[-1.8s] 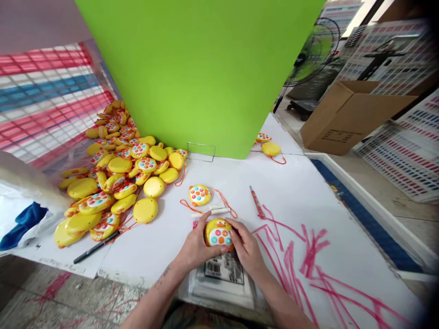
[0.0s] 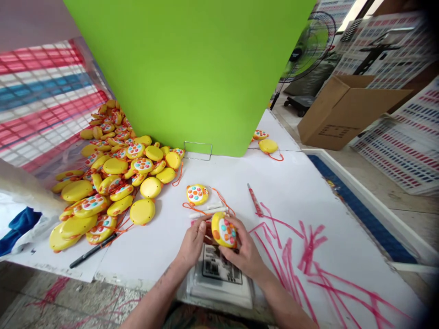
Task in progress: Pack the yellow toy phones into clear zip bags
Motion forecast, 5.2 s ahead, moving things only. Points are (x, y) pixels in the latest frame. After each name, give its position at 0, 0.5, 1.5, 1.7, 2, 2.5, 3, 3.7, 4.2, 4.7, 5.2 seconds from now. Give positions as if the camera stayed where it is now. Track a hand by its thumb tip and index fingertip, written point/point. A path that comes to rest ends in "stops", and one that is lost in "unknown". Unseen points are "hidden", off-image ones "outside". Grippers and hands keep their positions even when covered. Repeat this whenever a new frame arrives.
yellow toy phone: (224, 230) (245, 218) (232, 222) (233, 222) (232, 221) (226, 232) (227, 232) (225, 232) (226, 237) (230, 250) (229, 254)
clear printed plastic bag: (221, 264) (224, 263) (223, 262) (224, 262) (224, 262) (224, 261) (226, 261) (226, 261) (233, 267) (233, 268) (230, 268)
left hand: (207, 223)/(214, 218) (223, 237)/(219, 233) (221, 233)/(222, 234) (225, 237)/(224, 238) (229, 239)/(225, 238) (227, 238)/(225, 236) (225, 237)/(224, 237) (226, 241)/(226, 239) (230, 245)/(225, 241) (235, 256)/(233, 254) (229, 247)/(228, 251)
right hand: (224, 244)/(226, 219) (244, 222)/(237, 215) (232, 227)/(233, 215) (235, 226)/(237, 210) (235, 224)/(235, 209) (231, 223)/(224, 215) (238, 233)/(232, 224) (237, 240)/(229, 221) (240, 233)/(234, 219) (239, 236)/(237, 220) (240, 229)/(233, 224)

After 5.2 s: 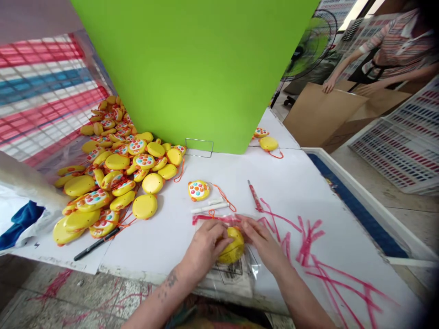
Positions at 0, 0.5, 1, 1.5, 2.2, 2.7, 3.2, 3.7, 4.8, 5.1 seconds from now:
yellow toy phone: (230, 246) (228, 261) (223, 253) (221, 250) (222, 262) (224, 267) (227, 269) (227, 259) (224, 257) (227, 254)
clear printed plastic bag: (231, 259) (228, 260) (223, 252) (222, 251) (222, 260) (224, 265) (227, 265) (227, 257) stops
pink seal strip: hidden (230, 226) (223, 220) (216, 221) (216, 227) (214, 230) (229, 226) (306, 246) hidden hidden
left hand: (230, 240)/(229, 242) (223, 233)/(220, 230) (213, 224)/(217, 227) (211, 224)/(216, 217) (214, 230)/(218, 225) (219, 237)/(225, 232) (220, 239)/(230, 235) (213, 231)/(216, 230) (212, 231)/(215, 234) (210, 232)/(216, 228)
right hand: (241, 222)/(233, 218) (240, 222)/(232, 231) (242, 221)/(234, 218) (224, 234)/(215, 220) (223, 231)/(216, 217) (219, 230)/(206, 216) (240, 221)/(230, 214) (310, 222)/(303, 207) (238, 231)/(234, 217) (246, 232)/(240, 223)

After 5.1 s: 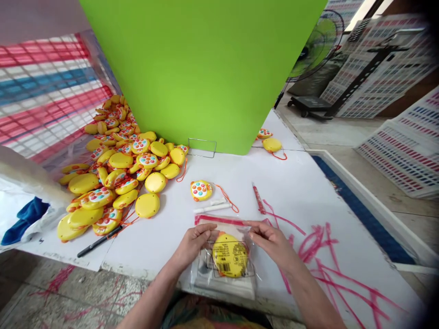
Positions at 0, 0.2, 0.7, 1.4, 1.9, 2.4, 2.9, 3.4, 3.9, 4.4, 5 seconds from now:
yellow toy phone: (230, 255) (232, 257) (232, 257) (232, 257) (232, 257) (233, 257) (232, 255) (232, 252) (383, 172) hidden hidden
clear printed plastic bag: (229, 254) (231, 255) (231, 256) (230, 255) (230, 256) (230, 256) (229, 254) (233, 252) (389, 175) hidden hidden
left hand: (214, 232)/(219, 228) (215, 235)/(221, 230) (215, 235)/(221, 235) (215, 233)/(218, 227) (213, 238)/(218, 240) (210, 231)/(211, 244) (214, 228)/(215, 226) (211, 226)/(214, 225) (216, 231)/(216, 230) (216, 232)/(218, 230) (217, 239)/(222, 237)
right hand: (250, 233)/(243, 224) (250, 234)/(244, 229) (248, 234)/(242, 228) (246, 233)/(240, 226) (250, 235)/(247, 236) (251, 228)/(248, 232) (245, 228)/(241, 223) (248, 226)/(243, 223) (351, 201)/(354, 193) (214, 224)/(209, 219) (204, 199)/(199, 185)

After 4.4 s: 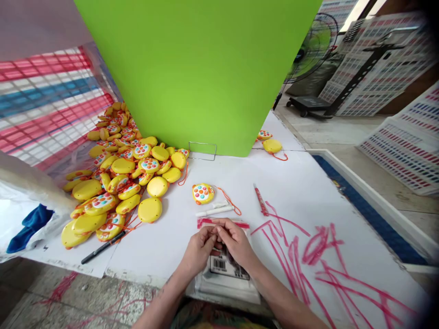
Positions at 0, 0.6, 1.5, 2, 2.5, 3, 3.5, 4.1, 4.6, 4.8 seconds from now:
yellow toy phone: (202, 193) (202, 194) (241, 222) (242, 221) (243, 221) (248, 225) (248, 210) (237, 215) (232, 231) (234, 244)
clear printed plastic bag: (227, 263) (230, 262) (232, 262) (233, 260) (232, 258) (234, 258) (234, 259) (235, 257) stops
left hand: (219, 236)/(221, 233) (221, 243)/(225, 240) (224, 240)/(227, 238) (227, 234)/(226, 231) (224, 231)/(225, 231) (228, 231)/(229, 225) (235, 239)/(233, 236) (232, 237)/(233, 235) (228, 232)/(229, 231) (227, 231)/(229, 230)
right hand: (217, 227)/(212, 222) (205, 202)/(200, 188) (243, 215)/(240, 207) (247, 212)/(243, 208) (251, 212)/(246, 208) (256, 212)/(249, 210) (261, 210)/(257, 200) (244, 212)/(241, 204) (236, 218)/(230, 215) (236, 219)/(228, 226)

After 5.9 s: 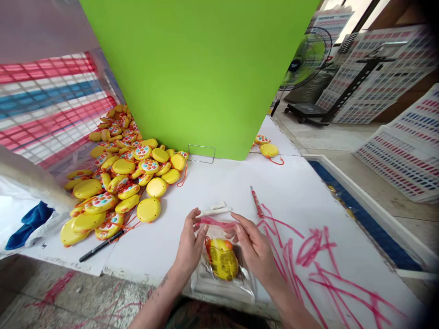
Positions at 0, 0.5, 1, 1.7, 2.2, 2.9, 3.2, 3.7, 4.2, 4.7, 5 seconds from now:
yellow toy phone: (223, 259) (227, 258) (230, 256) (238, 262) (233, 257) (233, 256) (233, 257) (234, 256) stops
clear printed plastic bag: (225, 258) (227, 258) (230, 255) (238, 261) (233, 256) stops
pink seal strip: (217, 222) (223, 225) (221, 227) (235, 224) hidden hidden hidden hidden hidden hidden hidden
left hand: (205, 225)/(199, 211) (212, 228)/(215, 228) (219, 229)/(222, 227) (226, 238)/(234, 237) (218, 230)/(219, 228) (219, 234)/(219, 232) (220, 236)/(219, 232) (219, 236)/(219, 233) (215, 233)/(220, 229) (211, 236)/(217, 242) (213, 236)/(218, 240)
right hand: (237, 229)/(231, 216) (244, 229)/(238, 215) (232, 230)/(224, 216) (241, 220)/(241, 212) unknown

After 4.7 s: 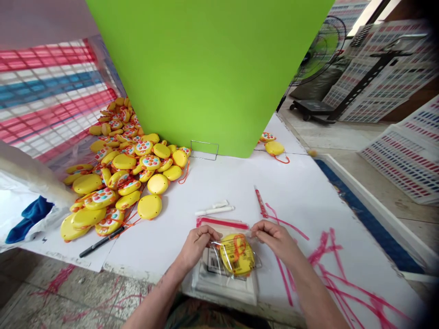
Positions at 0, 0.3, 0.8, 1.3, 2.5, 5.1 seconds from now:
yellow toy phone: (237, 253) (236, 253) (271, 215) hidden hidden hidden
clear printed plastic bag: (235, 254) (235, 253) (272, 214) hidden hidden hidden
yellow toy phone: (150, 207) (150, 207) (150, 207) (150, 207) (170, 214) hidden
yellow toy phone: (158, 184) (158, 184) (158, 184) (158, 184) (175, 189) hidden
left hand: (213, 235)/(219, 241) (215, 235)/(220, 240) (217, 236)/(219, 230) (216, 236)/(221, 235) (178, 196)/(178, 187) unknown
right hand: (254, 231)/(252, 233) (253, 227)/(250, 231) (296, 208)/(298, 201) (230, 221)/(224, 218) (214, 229)/(206, 229) unknown

